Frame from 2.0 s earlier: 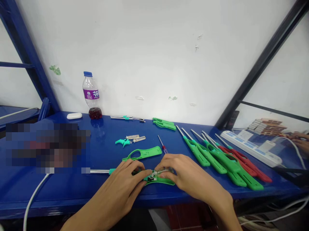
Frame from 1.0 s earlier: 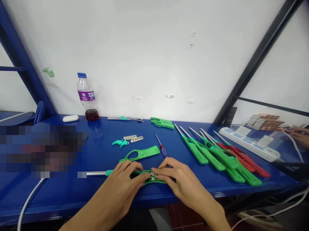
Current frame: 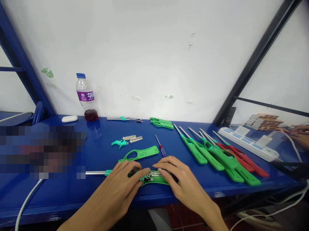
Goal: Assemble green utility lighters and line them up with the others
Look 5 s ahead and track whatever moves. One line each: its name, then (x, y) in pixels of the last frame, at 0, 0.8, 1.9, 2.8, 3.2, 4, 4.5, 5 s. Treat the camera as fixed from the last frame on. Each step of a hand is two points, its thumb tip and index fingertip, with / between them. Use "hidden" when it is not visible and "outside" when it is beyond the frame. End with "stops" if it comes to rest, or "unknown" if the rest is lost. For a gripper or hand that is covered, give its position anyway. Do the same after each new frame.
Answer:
green utility lighter: (151, 178) (140, 180) (140, 180) (141, 179) (142, 180) (140, 168) (137, 167) (140, 171)
green lighter cover half: (141, 153) (141, 154) (145, 167) (145, 176) (145, 178) hidden hidden hidden
left hand: (137, 179)/(152, 171) (114, 156)/(122, 143) (118, 157)/(127, 156) (120, 172)/(131, 172) (120, 173)/(131, 172) (119, 164)/(128, 160) (112, 166)/(132, 160) (129, 169)/(139, 163)
right hand: (161, 170)/(150, 167) (148, 158)/(143, 149) (150, 177)/(149, 164) (153, 182)/(152, 177) (154, 182)/(154, 175) (147, 171)/(144, 168) (149, 162)/(154, 182) (147, 168)/(142, 164)

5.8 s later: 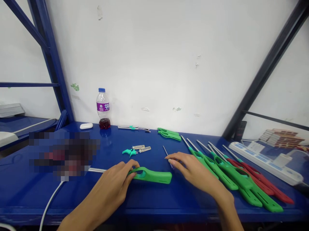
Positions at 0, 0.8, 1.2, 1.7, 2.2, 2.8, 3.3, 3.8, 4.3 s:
small red-handled screwdriver: (167, 155) (168, 157) (173, 158) (175, 157) (176, 156) (171, 157) (167, 163) (162, 162) (162, 160)
left hand: (132, 172)/(139, 171) (131, 159)/(136, 153) (131, 150)/(132, 150) (139, 149)/(140, 143) (138, 143)/(136, 143) (136, 156)/(129, 170) (135, 159)/(136, 163) (132, 158)/(133, 160) unknown

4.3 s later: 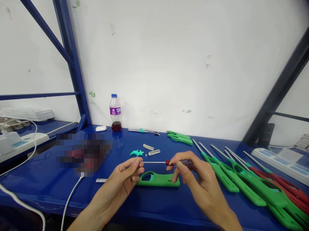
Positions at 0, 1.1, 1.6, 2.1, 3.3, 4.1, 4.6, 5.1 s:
green utility lighter: (155, 180) (155, 180) (155, 180) (155, 180) (164, 180) (160, 180) stops
small red-handled screwdriver: (168, 162) (170, 161) (181, 162) (192, 162) (186, 159) (181, 161) stops
right hand: (177, 164)/(170, 166) (179, 161)/(172, 162) (188, 154)/(181, 161) (189, 153)/(185, 148) (180, 154)/(174, 147) (179, 154)/(170, 146) (184, 154)/(174, 147) (180, 154)/(174, 150)

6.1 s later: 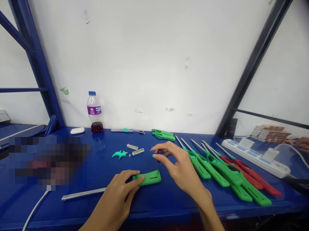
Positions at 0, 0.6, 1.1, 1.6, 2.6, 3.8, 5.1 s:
green utility lighter: (143, 179) (143, 178) (143, 179) (143, 178) (143, 172) (170, 154) (195, 144)
small red-handled screwdriver: (159, 158) (162, 160) (162, 159) (168, 150) (164, 156) stops
left hand: (136, 182)/(146, 177) (136, 182)/(147, 177) (136, 182)/(147, 177) (136, 182)/(147, 177) (131, 179)/(135, 163) (120, 167)/(128, 165) (123, 168)/(126, 158)
right hand: (157, 154)/(151, 149) (163, 151)/(153, 148) (162, 154)/(155, 147) (171, 150)/(167, 149) (158, 177)/(152, 171) (173, 173)/(168, 153) (192, 144)/(187, 137)

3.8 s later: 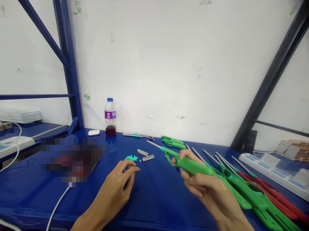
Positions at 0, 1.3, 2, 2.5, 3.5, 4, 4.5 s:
green utility lighter: (186, 164) (213, 154) (234, 178) (223, 177) stops
green lighter cover half: hidden hidden hidden hidden (160, 179) (172, 153) (175, 154)
left hand: (133, 172)/(140, 171) (136, 173)/(139, 163) (138, 172)/(141, 162) (136, 174)/(142, 169) (131, 168)/(137, 167) (132, 170)/(138, 174) (132, 171)/(138, 172)
right hand: (188, 183)/(183, 162) (207, 155)/(201, 147) (233, 184)/(223, 171) (176, 151)/(176, 146) (160, 192)/(159, 178) (174, 156)/(175, 151) (138, 138)/(138, 133)

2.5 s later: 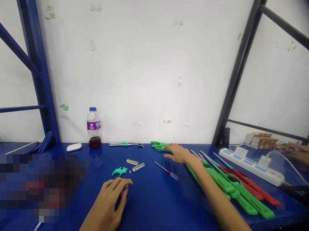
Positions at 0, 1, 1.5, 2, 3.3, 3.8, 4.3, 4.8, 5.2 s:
green lighter housing half: hidden (146, 193) (145, 199) stops
green lighter cover half: hidden (152, 190) (163, 160) (166, 160) stops
metal nozzle tube with wires: (126, 144) (126, 144) (126, 144) (125, 145) (126, 182) (123, 183) (123, 188) (122, 193) (118, 200)
left hand: (126, 189)/(132, 182) (120, 184)/(127, 181) (121, 186)/(128, 189) (121, 187)/(128, 186) (116, 190)/(132, 180) (118, 190)/(132, 179) (120, 192)/(133, 183) (120, 196)/(131, 189) (117, 201)/(126, 201)
right hand: (166, 157)/(165, 151) (152, 204)/(151, 188) (165, 162)/(166, 157) (127, 147)/(127, 143) (157, 181)/(150, 177) (150, 181)/(150, 177) (150, 184)/(151, 185) (152, 192)/(148, 180) (150, 197)/(147, 191)

